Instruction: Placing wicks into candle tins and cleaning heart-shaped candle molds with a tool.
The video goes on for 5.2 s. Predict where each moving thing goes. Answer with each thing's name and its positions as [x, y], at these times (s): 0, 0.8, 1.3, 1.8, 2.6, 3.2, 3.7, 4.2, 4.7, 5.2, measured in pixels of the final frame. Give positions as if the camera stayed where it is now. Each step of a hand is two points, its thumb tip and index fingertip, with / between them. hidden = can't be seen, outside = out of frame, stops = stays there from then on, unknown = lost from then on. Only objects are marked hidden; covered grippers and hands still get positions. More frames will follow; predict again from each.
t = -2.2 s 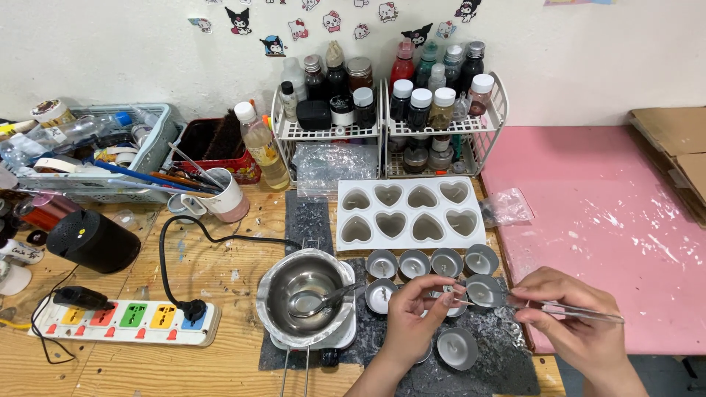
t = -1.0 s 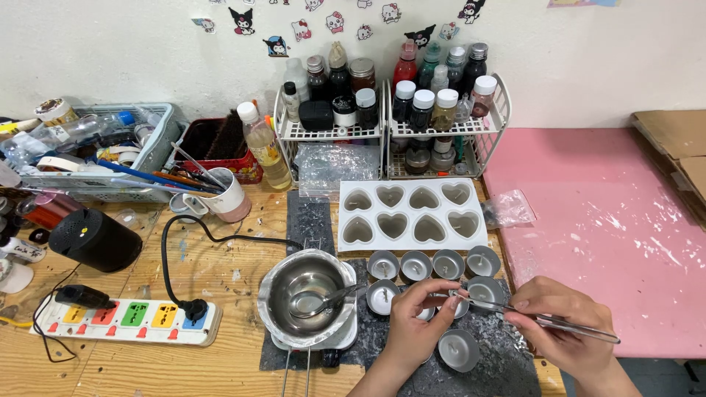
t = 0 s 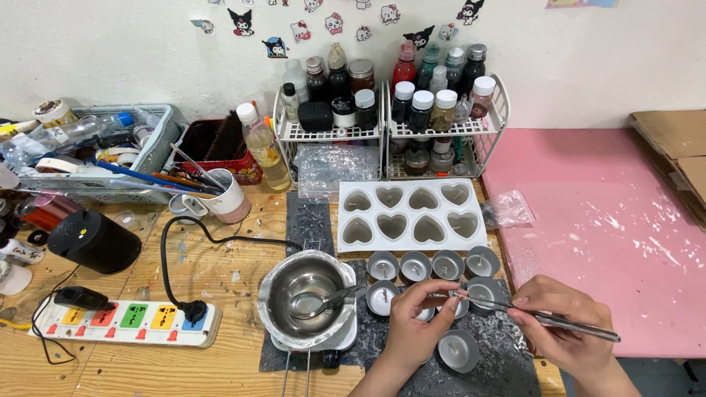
metal tweezers: [545, 318] [547, 318] [546, 318] [546, 316] [539, 300] [527, 266] [495, 188] [442, 162] [429, 169] [428, 171]
short wick with metal base: [459, 294] [460, 295] [460, 295] [460, 295] [462, 293] [467, 270] [450, 210] [423, 190] [416, 195] [415, 197]
left hand: [456, 301]/[457, 286] [456, 301]/[457, 286] [456, 301]/[457, 286] [457, 301]/[457, 286] [460, 301]/[464, 286] [464, 299]/[452, 265] [454, 294]/[431, 263] [434, 273]/[407, 245] stops
right hand: [512, 313]/[522, 299] [515, 313]/[527, 301] [515, 313]/[526, 301] [518, 313]/[528, 301] [512, 297]/[517, 288] [503, 268]/[503, 263] [476, 186]/[481, 184] [431, 164]/[437, 163] [417, 173]/[423, 170] [416, 175]/[421, 173]

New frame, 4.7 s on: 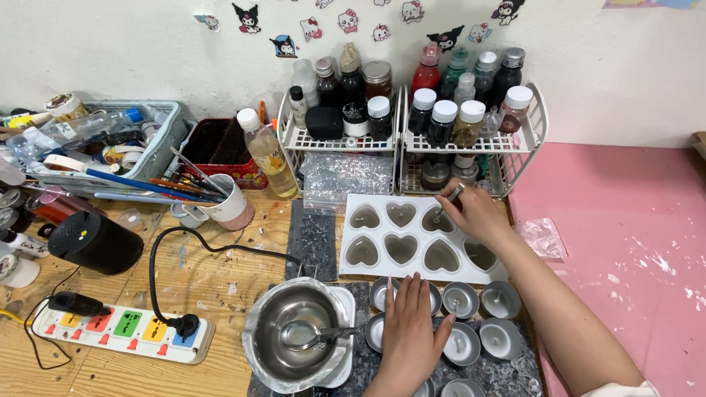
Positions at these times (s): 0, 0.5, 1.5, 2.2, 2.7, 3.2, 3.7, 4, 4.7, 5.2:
metal tweezers: [453, 195] [452, 196] [452, 196] [452, 196] [457, 194] [487, 183] [650, 375] outside outside outside
left hand: [452, 318]/[420, 282] [453, 318]/[422, 286] [452, 317]/[420, 287] [451, 317]/[419, 286] [451, 317]/[420, 286] [453, 320]/[421, 287] [476, 354]/[471, 329] [508, 396]/[513, 380] outside/[517, 390] outside/[520, 390]
right hand: [439, 199]/[446, 196] [438, 200]/[445, 198] [437, 200]/[445, 198] [437, 201]/[444, 200] [440, 196]/[451, 193] [466, 189]/[470, 184] [619, 370]/[632, 354] outside outside outside

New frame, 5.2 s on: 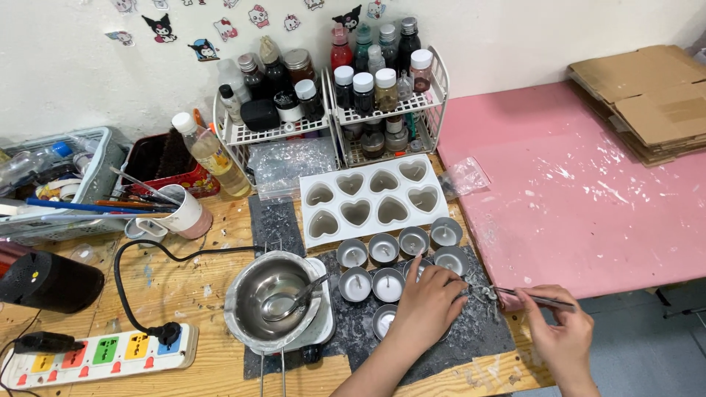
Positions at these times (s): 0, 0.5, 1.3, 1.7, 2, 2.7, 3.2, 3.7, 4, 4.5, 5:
metal tweezers: [534, 299] [530, 276] [536, 276] [535, 275] [533, 274] [446, 209] [408, 194] stops
short wick with metal base: [490, 290] [471, 270] [466, 267] [465, 267] [463, 268] [401, 220] [383, 212] stops
left hand: [463, 303]/[464, 288] [468, 286]/[468, 267] [453, 277]/[457, 263] [452, 277]/[456, 264] [452, 278]/[456, 265] [411, 259]/[396, 238] [405, 260]/[385, 240] stops
right hand: [522, 298]/[526, 292] [519, 275]/[528, 271] [519, 275]/[528, 269] [520, 273]/[530, 271] [518, 271]/[525, 268] [433, 212]/[435, 208] [399, 198]/[405, 194] stops

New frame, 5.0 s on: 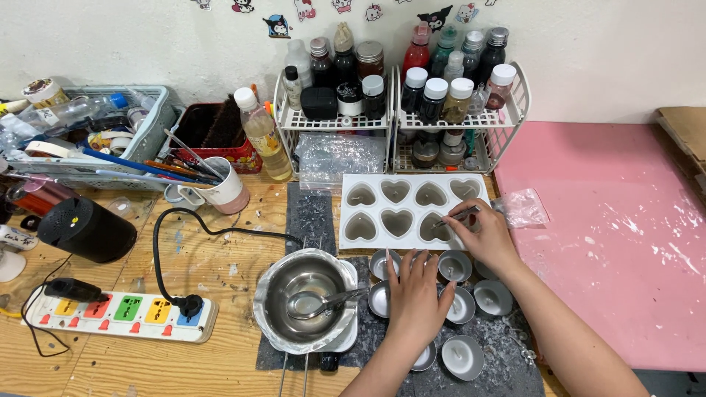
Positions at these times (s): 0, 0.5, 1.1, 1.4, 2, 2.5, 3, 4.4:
metal tweezers: [459, 215] [557, 240] [576, 354] [582, 348] [585, 348] [577, 348] [573, 347] [569, 339]
short wick with metal base: hidden hidden hidden hidden [509, 326] [494, 319] [489, 320] [487, 316]
left hand: [453, 285]/[433, 259] [465, 297]/[454, 271] [507, 367]/[498, 355] [509, 364]/[500, 350] [500, 335]/[503, 317] [480, 325]/[486, 312] stops
right hand: [447, 220]/[455, 214] [537, 242]/[546, 233] [562, 353]/[567, 340] [567, 347]/[573, 339] [565, 343]/[579, 347] [556, 345]/[574, 344] [556, 344]/[572, 345] [552, 337]/[568, 336]

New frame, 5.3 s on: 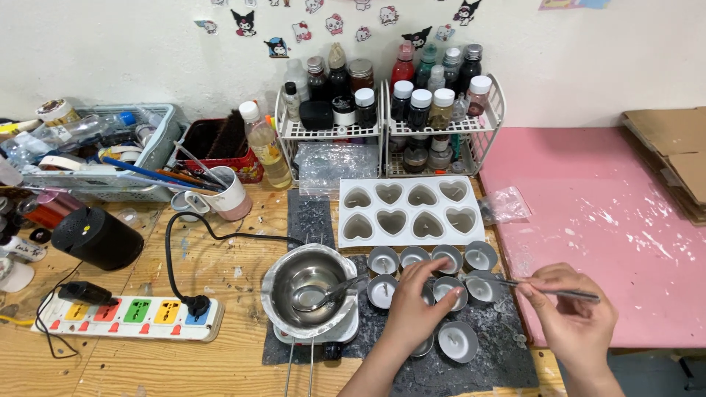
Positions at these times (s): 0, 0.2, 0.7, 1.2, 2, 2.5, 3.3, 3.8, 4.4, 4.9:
metal tweezers: [541, 289] [506, 244] [406, 204] [402, 204] [399, 207] [397, 211] [398, 209] [526, 227] [562, 341] [578, 336]
short wick with metal base: [464, 276] [460, 249] [386, 220] [385, 221] [385, 220] [384, 220] [385, 219] stops
left hand: [460, 294]/[448, 262] [440, 285]/[421, 256] [425, 273]/[393, 247] [423, 272]/[393, 246] [425, 273]/[396, 248] [424, 272]/[397, 250] [425, 273]/[398, 250] [437, 285]/[429, 258] [494, 347]/[487, 341] [506, 332]/[499, 306]
right hand: [525, 288]/[537, 284] [485, 246]/[495, 240] [396, 207]/[408, 202] [392, 208]/[403, 203] [390, 211]/[397, 205] [388, 215]/[395, 211] [390, 215]/[397, 209] [513, 233]/[528, 220] [545, 344]/[557, 332] [560, 330]/[575, 329]

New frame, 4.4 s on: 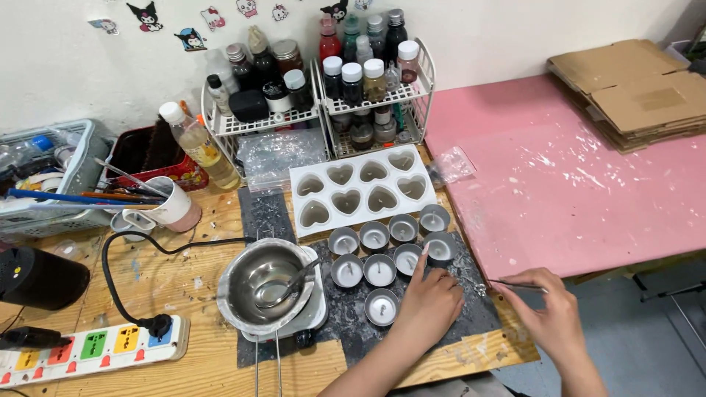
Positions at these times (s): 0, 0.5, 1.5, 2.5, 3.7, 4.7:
metal tweezers: [516, 285] [530, 277] [524, 282] [513, 278] [320, 192] [317, 194]
short wick with metal base: hidden [483, 274] [446, 269] [442, 269] [299, 210] [300, 211]
left hand: [459, 303]/[452, 299] [464, 287]/[456, 264] [437, 277]/[440, 262] [434, 277]/[436, 262] [388, 258]/[361, 235] [389, 258]/[364, 237]
right hand: [502, 290]/[511, 278] [515, 275]/[527, 272] [508, 282]/[525, 278] [502, 277]/[521, 277] [313, 199]/[319, 193] [307, 203]/[315, 196]

